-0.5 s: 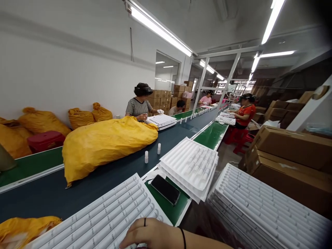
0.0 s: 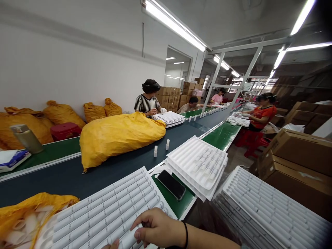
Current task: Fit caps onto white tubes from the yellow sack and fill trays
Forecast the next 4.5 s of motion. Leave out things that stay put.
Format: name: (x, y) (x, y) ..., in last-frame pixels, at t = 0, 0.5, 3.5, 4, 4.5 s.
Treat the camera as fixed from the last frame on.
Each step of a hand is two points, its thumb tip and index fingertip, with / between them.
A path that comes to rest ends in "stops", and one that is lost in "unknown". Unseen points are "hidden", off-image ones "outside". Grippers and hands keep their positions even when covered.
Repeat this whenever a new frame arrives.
white tube: (130, 239) outside (155, 150) stops
white printed cap: (138, 232) (132, 246) hidden hidden hidden
right hand: (133, 238)/(130, 233) outside/(125, 244) (157, 207)/(157, 203) (169, 213)/(168, 207) (158, 204)/(155, 206)

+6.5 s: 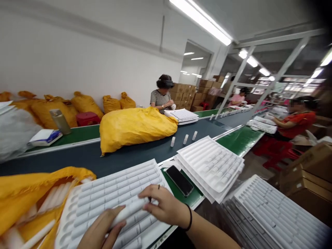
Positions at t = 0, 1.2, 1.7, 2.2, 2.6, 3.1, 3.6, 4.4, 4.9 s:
white tube: (127, 211) (149, 150) (141, 155) stops
white tube: hidden outside (21, 243) (83, 218) (88, 223) (98, 224) (109, 221) (157, 149) (160, 147)
white printed cap: hidden (160, 215) (160, 215) (139, 203) (118, 206) (119, 209) (121, 214) hidden hidden
right hand: (144, 208)/(138, 195) (154, 153)/(157, 153) (170, 212)/(164, 211) (145, 208)/(141, 198) (128, 208)/(115, 204) (125, 207)/(120, 201) (123, 206)/(120, 214) (155, 151)/(157, 150) (157, 154)/(161, 151)

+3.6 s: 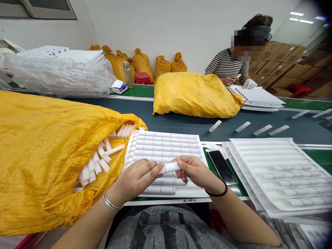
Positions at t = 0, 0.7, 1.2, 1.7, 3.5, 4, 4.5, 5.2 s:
white tube: (167, 167) (210, 122) (235, 122) stops
white tube: hidden hidden hidden (118, 145) (190, 177) (236, 118) (220, 123) (220, 123)
white tube: hidden hidden hidden hidden hidden hidden (106, 153) (155, 154)
white printed cap: hidden hidden hidden hidden hidden hidden (201, 174) (198, 164)
right hand: (176, 162)/(170, 165) (204, 127)/(205, 127) (203, 131)/(209, 129) (187, 185)/(180, 180) (179, 182)/(173, 171) (201, 128)/(201, 126) unknown

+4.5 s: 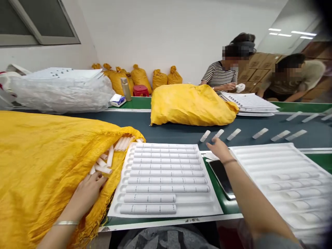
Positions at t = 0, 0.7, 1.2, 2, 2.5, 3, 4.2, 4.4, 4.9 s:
white tube: (103, 169) (150, 172) (160, 183) (159, 187) (177, 156) (202, 140) stops
white tube: hidden hidden hidden hidden hidden (101, 173) (152, 192) (149, 189) (150, 189)
white printed cap: (203, 188) (197, 178) (177, 176) (174, 182) hidden hidden hidden hidden hidden
white printed cap: hidden hidden hidden hidden (191, 189) (191, 189) (170, 176) (169, 176) (165, 186)
left hand: (98, 182)/(106, 177) (151, 172)/(143, 158) (164, 185)/(165, 176) (161, 192)/(167, 179) (132, 179)/(134, 165) (102, 176)/(105, 173) (154, 188)/(155, 182) (151, 190)/(155, 178) (151, 194)/(158, 181)

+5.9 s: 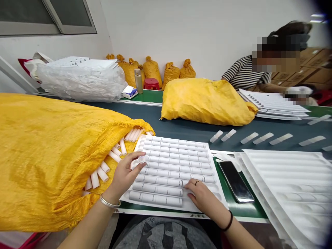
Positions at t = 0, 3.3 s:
white tube: (138, 161) (211, 134)
right hand: (192, 194)/(184, 190) (205, 179)/(200, 174)

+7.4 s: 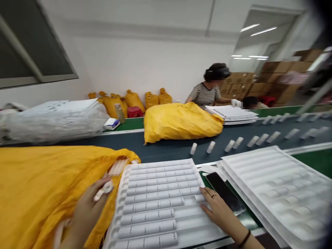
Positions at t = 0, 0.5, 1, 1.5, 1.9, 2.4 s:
white tube: hidden (135, 185) (149, 197) (154, 197) (155, 206) (173, 161)
white printed cap: (200, 198) (200, 193) (166, 188) (162, 195) (160, 203) hidden
right hand: (204, 202)/(199, 190) (200, 196)/(197, 192) (176, 194)/(164, 186) (166, 199)/(162, 190) (159, 206)/(155, 197) (173, 163)/(171, 158)

